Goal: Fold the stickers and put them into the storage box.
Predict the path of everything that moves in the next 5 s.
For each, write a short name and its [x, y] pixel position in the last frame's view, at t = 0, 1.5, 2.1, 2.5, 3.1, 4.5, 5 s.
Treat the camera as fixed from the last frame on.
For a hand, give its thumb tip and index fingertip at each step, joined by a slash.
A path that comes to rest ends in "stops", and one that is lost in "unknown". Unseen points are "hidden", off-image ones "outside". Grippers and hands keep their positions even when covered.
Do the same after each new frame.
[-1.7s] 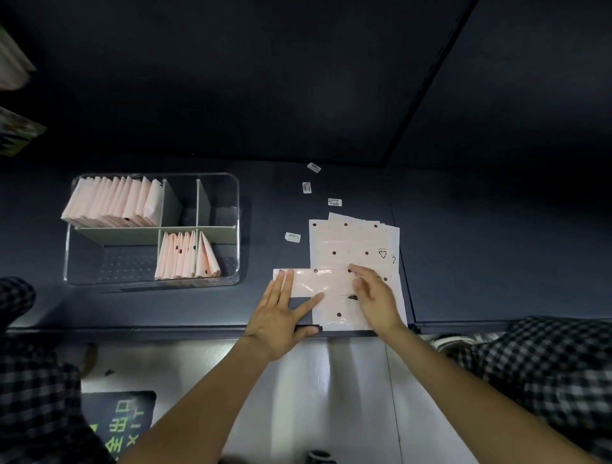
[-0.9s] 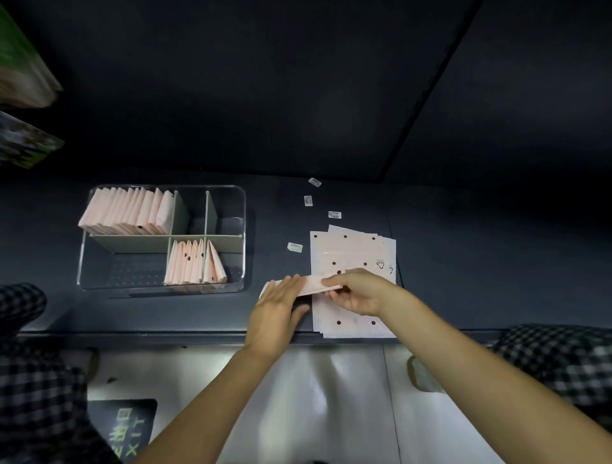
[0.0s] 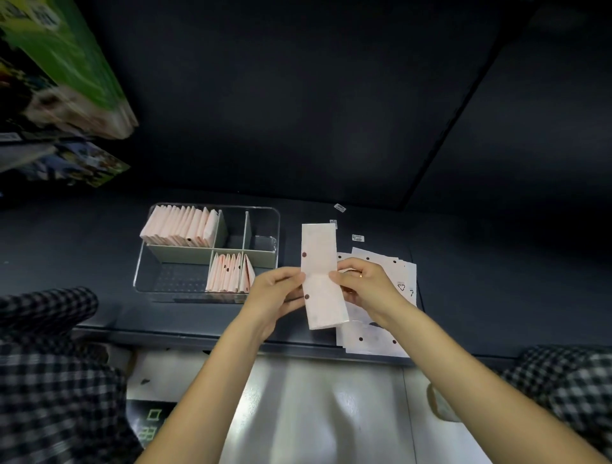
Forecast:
pink polka-dot plastic bag: [322, 276] [299, 271] [259, 269] [254, 273] hidden hidden hidden
pink polka-dot plastic bag: [375, 316] [375, 316] [375, 316] [375, 316] [375, 316] [349, 316] [350, 315]
left hand: [304, 276]/[309, 273] [302, 286]/[303, 280] [241, 282]/[244, 284] [245, 283]/[248, 275] [260, 289]/[261, 283] [327, 325]/[323, 326] [332, 360]/[335, 335]
right hand: [327, 274]/[327, 272] [297, 271]/[299, 287] [264, 260]/[265, 261] [259, 269]/[251, 275] [374, 366]/[369, 335] [349, 304]/[356, 310] [337, 290]/[338, 292]

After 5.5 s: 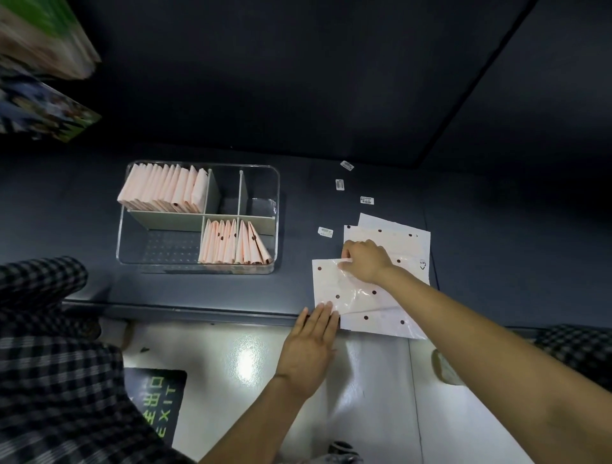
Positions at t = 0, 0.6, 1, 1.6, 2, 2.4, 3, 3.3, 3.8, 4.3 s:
left hand: [336, 340]/[336, 301] [335, 340]/[338, 303] [331, 336]/[338, 303] [329, 314]/[327, 286] [313, 290]/[306, 296] [310, 283]/[303, 270] [350, 328]/[341, 282] [344, 325]/[336, 282] [345, 333]/[351, 293] [344, 333]/[348, 294]
right hand: [342, 258]/[347, 254] [373, 346]/[377, 305] [384, 312]/[381, 299] [371, 307]/[368, 309] [370, 282]/[367, 290] [360, 271]/[368, 281] [360, 267]/[367, 277] [321, 317]/[324, 282] [379, 289]/[384, 273] [374, 290]/[376, 284]

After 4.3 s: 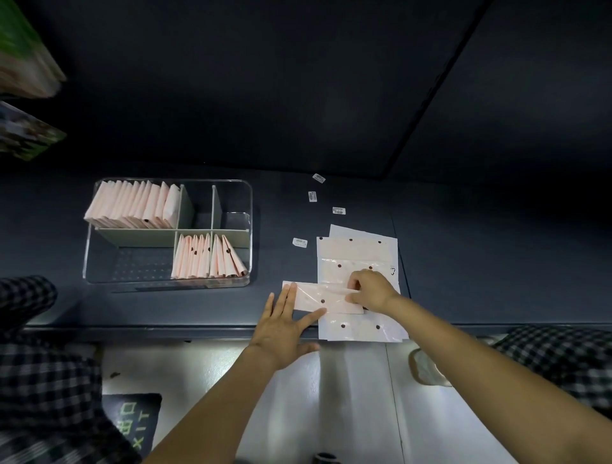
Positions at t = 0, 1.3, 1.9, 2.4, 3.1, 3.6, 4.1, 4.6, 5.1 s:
pink polka-dot plastic bag: [324, 298] [313, 289] [322, 279] [322, 287] [323, 274] [284, 254] [249, 244] [231, 253] [230, 256]
left hand: [320, 341]/[324, 302] [310, 284]/[319, 281] [301, 272]/[305, 268] [300, 249]/[312, 267] [310, 281]/[311, 280] [288, 275]/[290, 272] [230, 262]/[226, 265] [221, 265]/[220, 262] [224, 267]/[230, 257]
right hand: [348, 297]/[350, 291] [319, 282]/[314, 292] [326, 275]/[319, 268] [334, 269]/[330, 269] [334, 253]/[329, 256] [290, 260]/[282, 278] [262, 241]/[261, 249] [243, 247]/[245, 252] [267, 272]/[263, 273]

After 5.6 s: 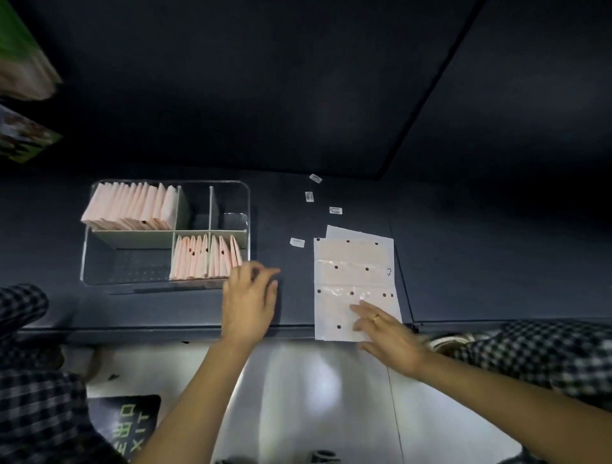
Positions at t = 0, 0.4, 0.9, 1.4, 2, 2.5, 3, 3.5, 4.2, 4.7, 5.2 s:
pink polka-dot plastic bag: [356, 289] [354, 293] [354, 295] [352, 294] [348, 294] [350, 294] [343, 280] [328, 302] [327, 300] [331, 300] [327, 304]
left hand: [270, 282]/[272, 270] [322, 339]/[319, 296] [336, 314]/[332, 281] [340, 320]/[330, 284] [338, 326]/[332, 288] [338, 323]/[332, 287] [321, 314]/[317, 279] [301, 307]/[289, 285] [338, 342]/[326, 297] [327, 344]/[331, 303] [313, 311]/[312, 307]
right hand: [355, 340]/[351, 323] [357, 303]/[353, 308] [356, 247]/[351, 253] [358, 245]/[351, 250] [361, 320]/[360, 298] [355, 295]/[355, 292] [362, 299]/[354, 297] [347, 281]/[340, 285] [338, 279]/[335, 277] [349, 314]/[357, 285] [325, 293]/[325, 283]

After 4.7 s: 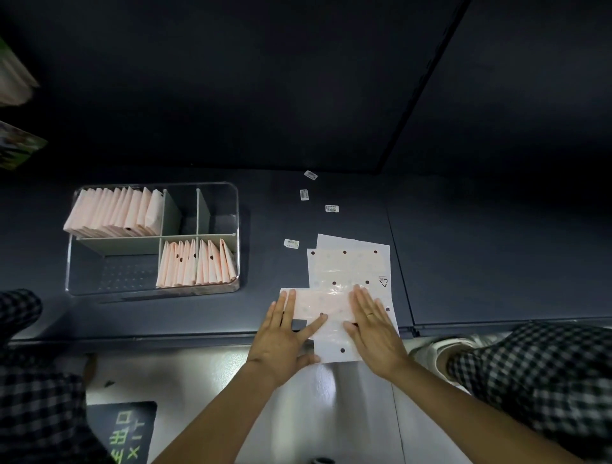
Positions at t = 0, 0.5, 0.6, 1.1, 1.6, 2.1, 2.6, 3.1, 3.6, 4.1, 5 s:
pink polka-dot plastic bag: [327, 303] [322, 307] [318, 308] [301, 339] [279, 306] [278, 292] [286, 288] [285, 301] [288, 279] [271, 265] [223, 257]
left hand: [322, 350]/[325, 308] [306, 317]/[306, 313] [303, 321]/[308, 327] [299, 346]/[303, 345] [284, 299]/[292, 295] [274, 287]/[282, 280] [262, 283]/[271, 275] [266, 272]/[277, 279] [277, 286]/[279, 283] [275, 292]/[277, 291] [210, 269]/[207, 271]
right hand: [345, 319]/[353, 288] [320, 297]/[320, 285] [322, 297]/[323, 292] [311, 325]/[306, 327] [286, 286]/[274, 283] [279, 287]/[278, 290] [291, 281]/[282, 271] [302, 278]/[290, 283] [299, 259]/[292, 271] [278, 269]/[277, 292] [229, 251]/[234, 255]

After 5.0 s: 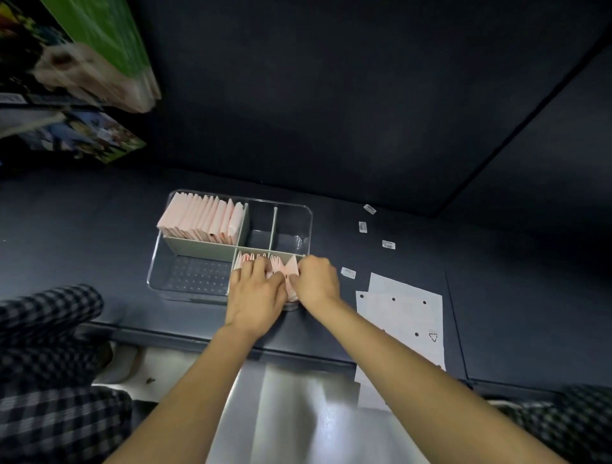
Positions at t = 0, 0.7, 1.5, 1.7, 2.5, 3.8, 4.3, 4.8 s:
pink polka-dot plastic bag: [399, 337] [398, 343] [382, 318] [383, 313] [373, 304] [367, 303] [368, 296] [354, 305]
left hand: [279, 286]/[274, 287] [363, 341]/[358, 341] [373, 363]/[372, 360] [373, 324]/[371, 325] [369, 340]/[365, 316] [370, 337]/[365, 304] [363, 307]/[369, 304] [354, 302]/[364, 300]
right hand: [299, 272]/[301, 275] [378, 335]/[375, 324] [405, 395]/[393, 345] [409, 332]/[404, 334] [390, 333]/[392, 320] [370, 303]/[370, 285] [367, 294]/[372, 298] [357, 290]/[351, 285]

